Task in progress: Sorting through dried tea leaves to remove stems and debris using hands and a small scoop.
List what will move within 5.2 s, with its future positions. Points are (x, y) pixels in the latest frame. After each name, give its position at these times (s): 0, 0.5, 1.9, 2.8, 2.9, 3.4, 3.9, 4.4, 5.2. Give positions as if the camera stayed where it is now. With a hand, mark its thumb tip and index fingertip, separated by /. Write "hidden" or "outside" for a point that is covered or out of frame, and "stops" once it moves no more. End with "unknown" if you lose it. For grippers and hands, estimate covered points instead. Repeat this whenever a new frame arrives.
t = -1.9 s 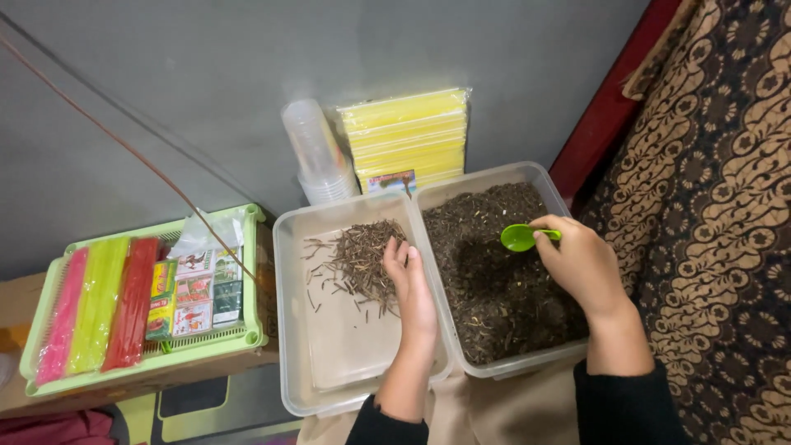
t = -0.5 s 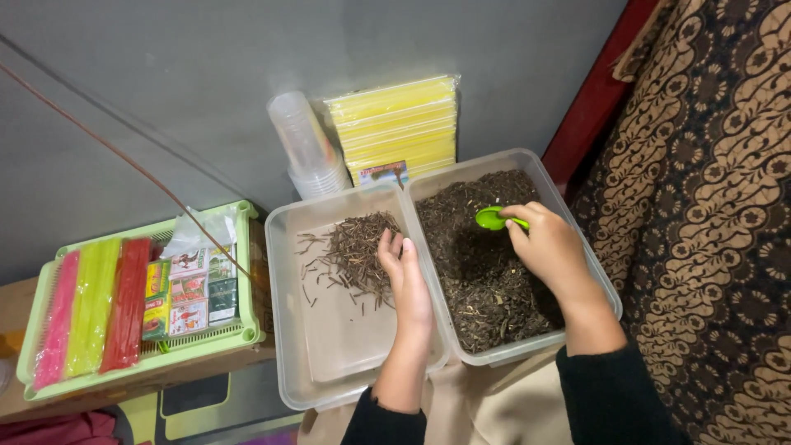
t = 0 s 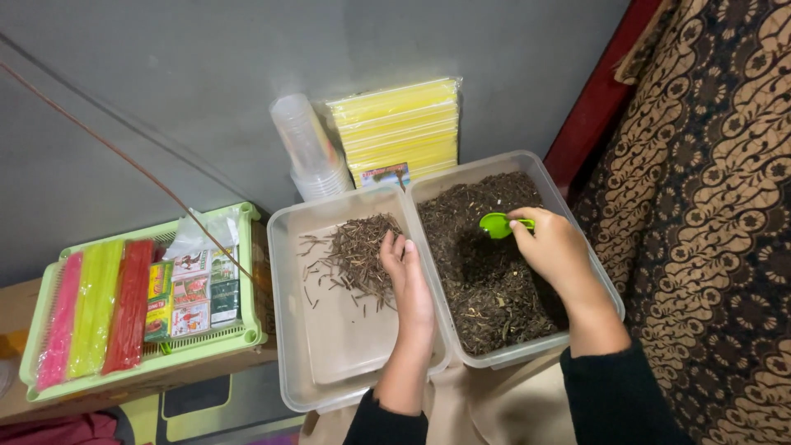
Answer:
small green plastic scoop: (501, 225) (501, 230) (508, 236) (507, 235) (506, 237) (515, 190) (507, 216) (478, 239) (481, 286)
left hand: (405, 242)/(386, 233) (406, 240)/(387, 231) (475, 265)/(474, 259) (474, 268)/(476, 254) (476, 270)/(476, 260) (376, 247)/(361, 240) (385, 242)/(371, 239) (396, 240)/(396, 235) (402, 236)/(401, 229)
right hand: (517, 224)/(509, 220) (515, 224)/(509, 220) (529, 211)/(517, 215) (530, 213)/(518, 216) (529, 212)/(517, 217) (525, 206)/(515, 191) (526, 207)/(516, 202) (488, 234)/(482, 227) (487, 274)/(477, 267)

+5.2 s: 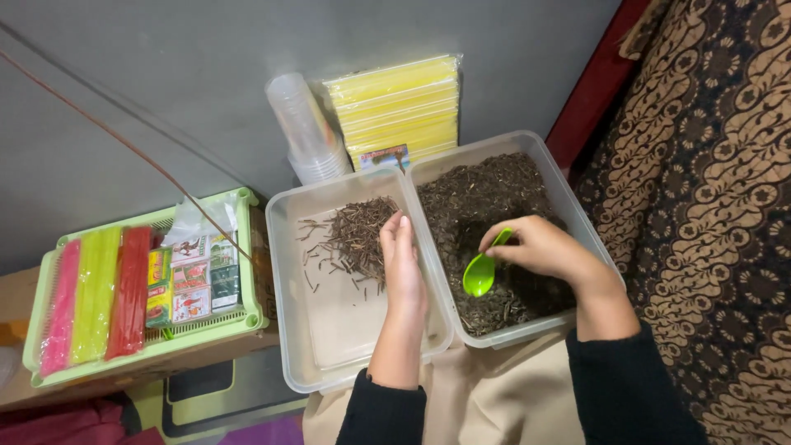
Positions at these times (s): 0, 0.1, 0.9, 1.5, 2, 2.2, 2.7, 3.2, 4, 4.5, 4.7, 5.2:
small green plastic scoop: (483, 268) (485, 255) (492, 225) (489, 247) (514, 223) (516, 222) (510, 227) (516, 222) (518, 224) (520, 222) (521, 219) (532, 197)
left hand: (403, 218)/(402, 211) (403, 217)/(401, 211) (408, 218)/(404, 212) (411, 220)/(404, 212) (469, 254)/(470, 221) (480, 259)/(477, 226) (483, 268)/(486, 244) (484, 263)/(483, 254) (480, 256)/(486, 247) (483, 247)/(481, 244) (463, 235)/(462, 237) (400, 228)/(380, 221)
right hand: (489, 255)/(479, 249) (495, 244)/(485, 236) (501, 211)/(498, 211) (492, 223)/(494, 232) (542, 182)/(525, 202) (543, 181)/(525, 201) (537, 186)/(520, 210) (543, 184)/(528, 203) (547, 185)/(530, 205) (549, 183)/(533, 203) (548, 184)/(534, 201) (537, 216)/(524, 209)

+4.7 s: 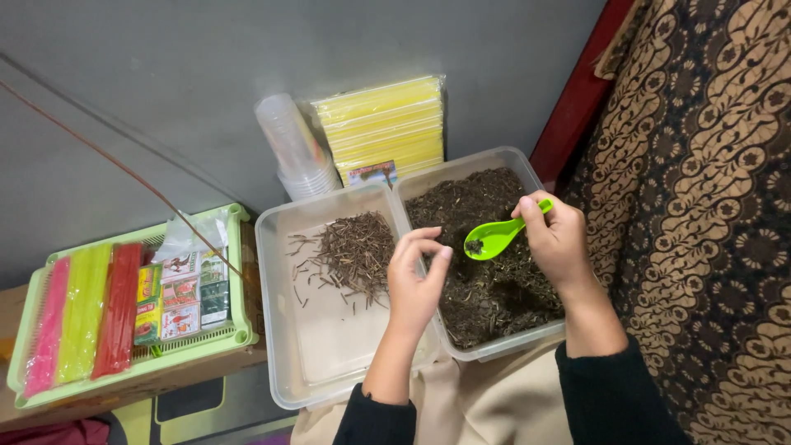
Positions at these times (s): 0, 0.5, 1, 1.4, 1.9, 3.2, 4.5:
small green plastic scoop: (502, 234) (512, 213) (507, 241) (496, 242) (491, 231) (483, 247) (518, 246)
left hand: (446, 250)/(445, 253) (384, 244)/(366, 237) (428, 248)/(411, 232) (451, 268)/(444, 248) (455, 272)/(457, 252) (461, 277)/(460, 275) (378, 249)/(347, 241)
right hand: (526, 199)/(514, 216) (518, 231)/(505, 224) (505, 248)/(508, 259) (492, 231)/(489, 241) (503, 207)/(493, 215) (487, 225)/(478, 234) (526, 249)/(512, 244)

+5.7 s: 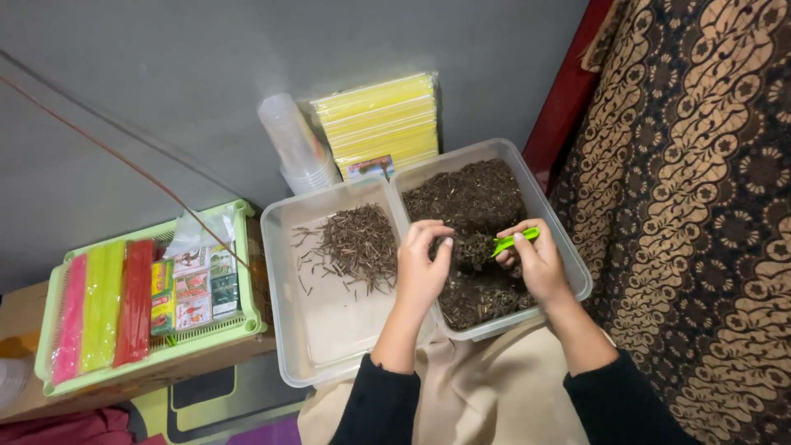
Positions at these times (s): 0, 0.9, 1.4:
left hand: (448, 241)/(452, 233) (473, 265)/(470, 250) (472, 258)/(469, 255)
right hand: (520, 233)/(516, 229) (536, 228)/(530, 226) (531, 230)/(524, 232)

